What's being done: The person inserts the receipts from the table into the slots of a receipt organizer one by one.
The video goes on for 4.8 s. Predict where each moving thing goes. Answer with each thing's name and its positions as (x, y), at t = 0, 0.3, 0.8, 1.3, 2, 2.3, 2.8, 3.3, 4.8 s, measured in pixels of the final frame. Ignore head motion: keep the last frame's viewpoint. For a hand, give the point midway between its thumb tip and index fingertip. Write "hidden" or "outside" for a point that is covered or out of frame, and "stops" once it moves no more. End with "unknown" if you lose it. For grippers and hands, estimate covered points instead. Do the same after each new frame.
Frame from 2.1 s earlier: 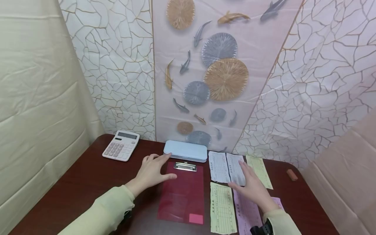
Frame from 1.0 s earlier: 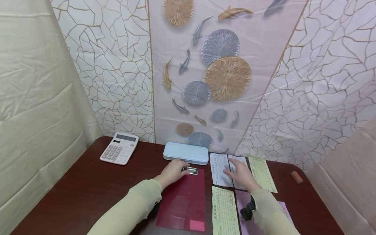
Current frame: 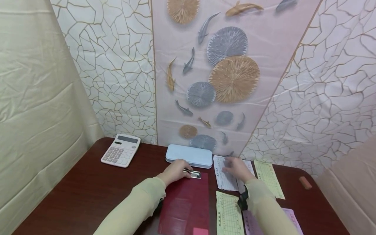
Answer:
white receipt: (224, 174) (225, 173) (225, 174) (224, 176) (227, 179) (225, 177) (226, 172) (231, 171) (198, 191)
right hand: (226, 163) (226, 163) (225, 164) (228, 161) (229, 161) (234, 159) (242, 157) (249, 162) (219, 188)

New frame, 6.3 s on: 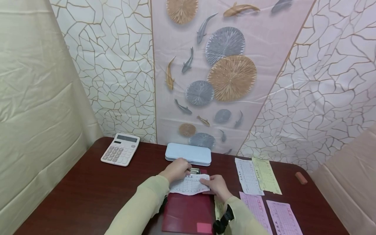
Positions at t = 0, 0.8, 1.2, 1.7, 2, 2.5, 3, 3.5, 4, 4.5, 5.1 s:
right hand: (205, 181) (205, 176) (206, 175) (210, 173) (211, 174) (218, 170) (234, 166) (245, 163) (247, 158) stops

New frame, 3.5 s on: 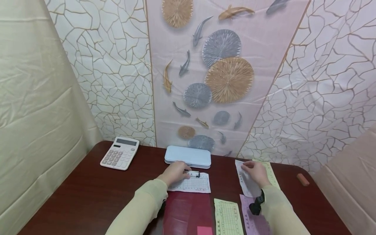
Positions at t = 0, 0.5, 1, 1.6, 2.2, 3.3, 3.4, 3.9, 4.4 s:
white receipt: (247, 180) (246, 179) (245, 178) (243, 178) (240, 178) (236, 170) (236, 171) (239, 172) (231, 176)
right hand: (245, 165) (247, 160) (249, 162) (247, 162) (249, 163) (255, 166) (255, 168) (258, 171) (251, 176)

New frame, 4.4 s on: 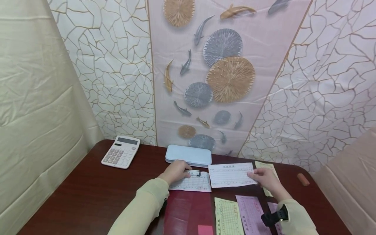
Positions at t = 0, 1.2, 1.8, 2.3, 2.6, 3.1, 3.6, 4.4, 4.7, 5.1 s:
white receipt: (231, 175) (203, 188) (195, 186) (191, 186) (190, 187) (191, 186) stops
right hand: (251, 175) (223, 187) (215, 186) (210, 185) (209, 185) (207, 185) stops

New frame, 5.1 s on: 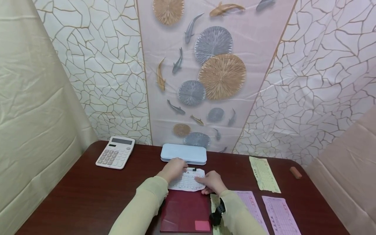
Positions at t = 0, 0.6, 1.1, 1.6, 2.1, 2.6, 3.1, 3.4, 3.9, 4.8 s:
right hand: (202, 180) (203, 181) (201, 180) (201, 180) (205, 180) (211, 176) (229, 172) (240, 169) (259, 165) (265, 163)

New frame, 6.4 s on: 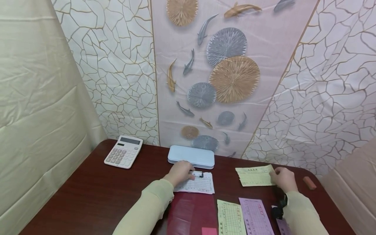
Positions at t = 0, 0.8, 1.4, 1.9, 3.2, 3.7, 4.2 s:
yellow receipt: (256, 176) (250, 172) (239, 174) (228, 179) (207, 191) (204, 194) (197, 193)
right hand: (276, 173) (268, 174) (258, 174) (248, 178) (227, 189) (226, 192) (220, 191)

